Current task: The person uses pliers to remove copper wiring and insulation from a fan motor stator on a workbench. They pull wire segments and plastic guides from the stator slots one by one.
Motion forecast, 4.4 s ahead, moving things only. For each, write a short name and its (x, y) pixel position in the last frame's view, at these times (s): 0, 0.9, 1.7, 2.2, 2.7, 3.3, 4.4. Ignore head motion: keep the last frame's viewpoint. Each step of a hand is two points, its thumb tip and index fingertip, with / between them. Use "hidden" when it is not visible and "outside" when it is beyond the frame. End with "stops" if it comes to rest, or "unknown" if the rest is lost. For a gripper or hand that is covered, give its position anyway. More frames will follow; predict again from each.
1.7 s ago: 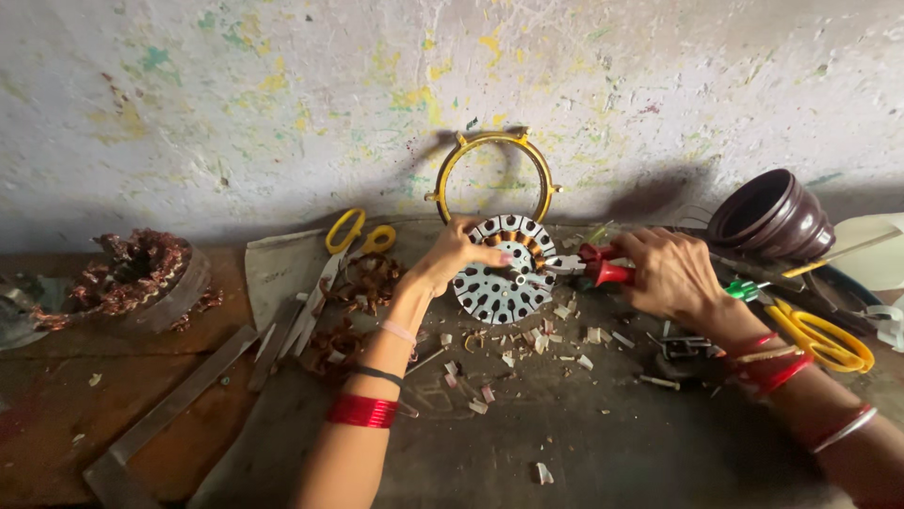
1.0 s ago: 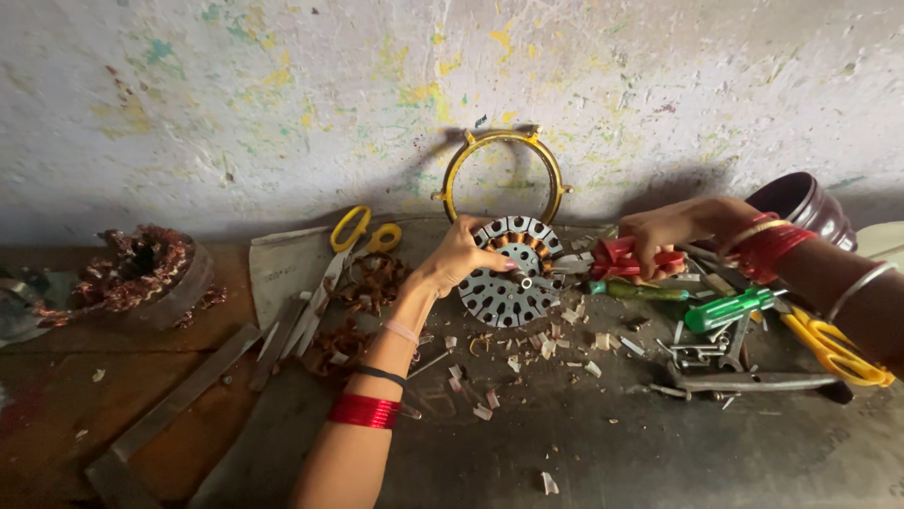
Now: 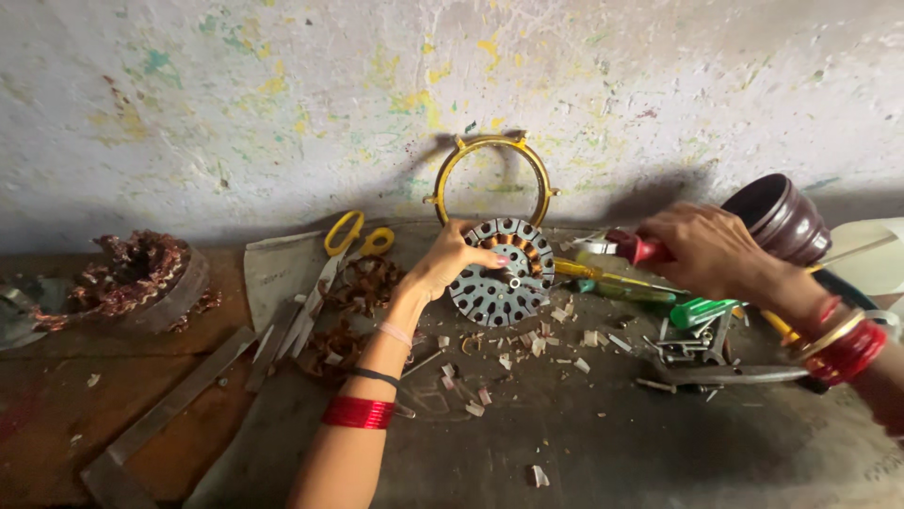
red-handled pliers: (633, 249) (610, 232) (608, 241) (608, 242) (612, 257) (608, 270) (604, 283)
left hand: (501, 263)/(494, 252) (500, 261)/(497, 247) (498, 259)/(492, 234) (497, 261)/(490, 228) (501, 262)/(501, 245) (499, 262)/(492, 226) (496, 261)/(494, 230)
right hand: (646, 259)/(639, 232) (616, 236)/(611, 192) (598, 257)/(618, 202) (592, 245)/(616, 207) (615, 271)/(629, 245) (622, 280)/(624, 250) (621, 312)/(633, 276)

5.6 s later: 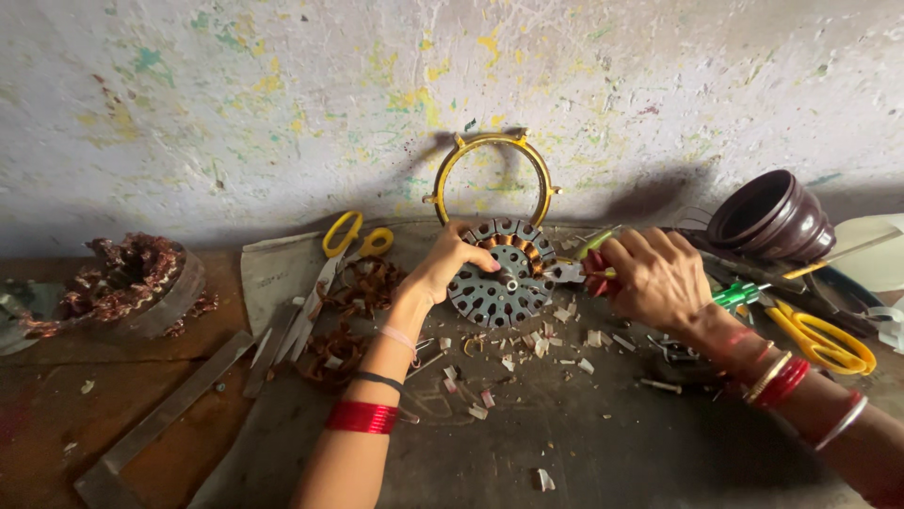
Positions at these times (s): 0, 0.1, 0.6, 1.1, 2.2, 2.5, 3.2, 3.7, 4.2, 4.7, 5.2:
red-handled pliers: (600, 271) (602, 271) (613, 272) (606, 263) (603, 257) (604, 257) (608, 270) (628, 277) (614, 266) (625, 274) (612, 277)
right hand: (593, 271)/(601, 254) (608, 272)/(605, 243) (615, 264)/(620, 237) (593, 274)/(618, 234) (622, 256)/(598, 226) (591, 274)/(621, 242) (618, 293)/(603, 267) (647, 302)/(612, 286) (626, 285)/(606, 259) (636, 288)/(647, 268) (612, 289)/(625, 283)

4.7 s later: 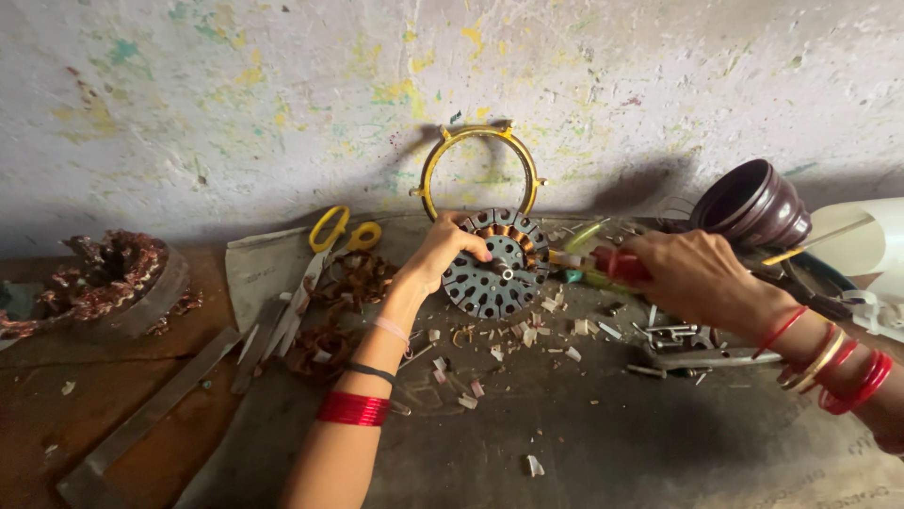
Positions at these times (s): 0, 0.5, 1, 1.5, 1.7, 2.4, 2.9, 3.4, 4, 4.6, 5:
red-handled pliers: (614, 264) (601, 268) (596, 263) (597, 261) (597, 262) (597, 265) (606, 262) (603, 263) (590, 281) (619, 262) (603, 265)
left hand: (481, 254)/(482, 246) (492, 251)/(493, 246) (491, 252)/(491, 247) (490, 253)/(489, 248) (489, 254)/(490, 248) (487, 255)/(486, 248) (490, 252)/(488, 247) (485, 257)/(488, 247) (485, 254)/(486, 244) (493, 251)/(494, 247) (503, 232)/(506, 234)
right hand: (625, 279)/(635, 258) (601, 279)/(614, 274) (597, 276)/(619, 273) (596, 277)/(610, 265) (595, 280)/(607, 268) (604, 280)/(607, 279) (632, 277)/(635, 257) (609, 280)/(607, 247) (595, 268)/(603, 245) (645, 279)/(634, 245) (621, 276)/(618, 245)

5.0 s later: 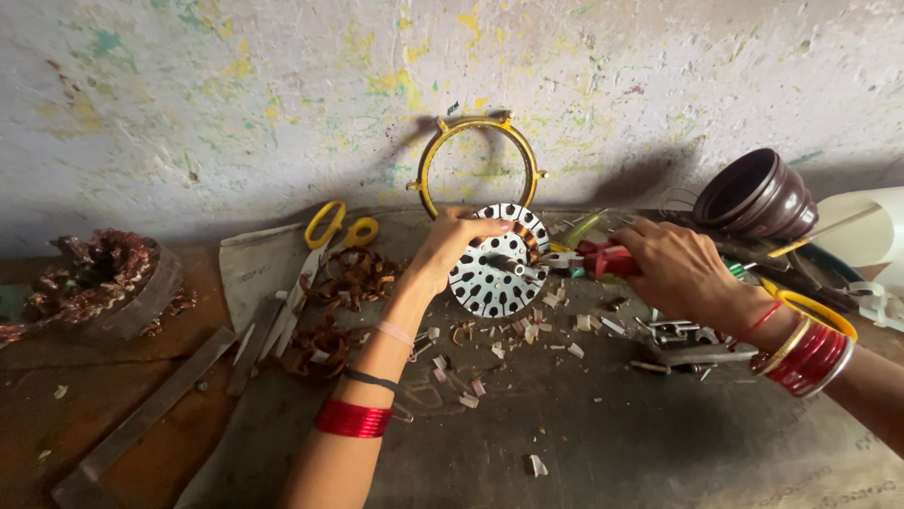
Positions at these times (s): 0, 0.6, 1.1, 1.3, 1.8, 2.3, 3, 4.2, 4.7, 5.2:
red-handled pliers: (605, 260) (601, 260) (601, 261) (602, 260) (601, 259) (605, 268) (635, 240) (599, 230) (596, 226) (590, 219)
right hand: (623, 271)/(619, 239) (610, 271)/(605, 247) (624, 270)/(611, 258) (623, 269)/(622, 250) (617, 279)/(622, 259) (600, 294)/(596, 283) (641, 256)/(643, 237) (608, 239)/(601, 195) (602, 236)/(596, 192) (594, 225)/(585, 194)

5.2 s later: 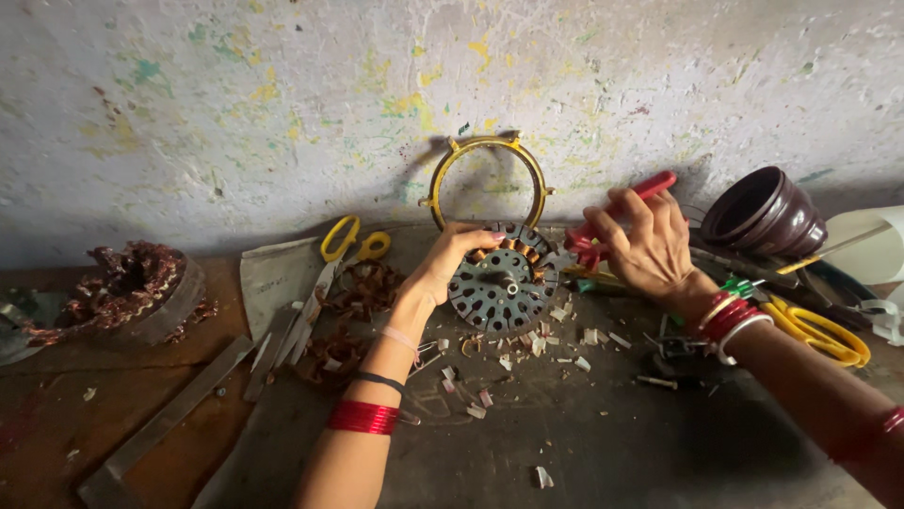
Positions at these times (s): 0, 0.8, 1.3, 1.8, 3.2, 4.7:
red-handled pliers: (596, 233) (598, 251) (601, 254) (603, 252) (610, 278) (599, 282)
left hand: (493, 237)/(501, 247) (506, 242)/(505, 249) (510, 251)/(514, 244) (511, 256)/(508, 238) (499, 229)/(501, 250) (495, 228)/(501, 246)
right hand: (600, 240)/(590, 209) (589, 257)/(603, 216) (597, 263)/(612, 234) (630, 273)/(599, 263) (616, 298)/(622, 252) (621, 304)/(617, 273)

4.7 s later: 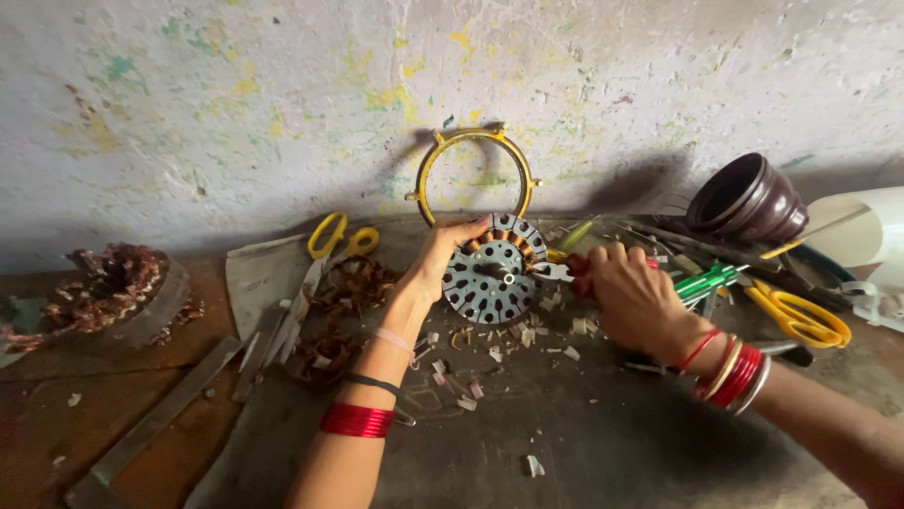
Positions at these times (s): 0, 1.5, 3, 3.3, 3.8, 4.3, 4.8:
round fan motor stator: (494, 269) (494, 256) (486, 257) (480, 256) (498, 269) stops
red-handled pliers: (588, 274) (590, 241) (582, 245) (611, 240) (599, 262) stops
left hand: (484, 223)/(489, 241) (461, 208)/(476, 215) (457, 210)/(460, 216) (447, 204)/(463, 215) (483, 219)/(492, 229) (484, 222)/(492, 229) (486, 219)/(498, 220)
right hand: (610, 295)/(605, 265) (588, 259)/(602, 206) (568, 256)/(581, 219) (598, 243)/(621, 205) (598, 287)/(594, 237) (594, 291)/(596, 246) (596, 289)/(591, 248)

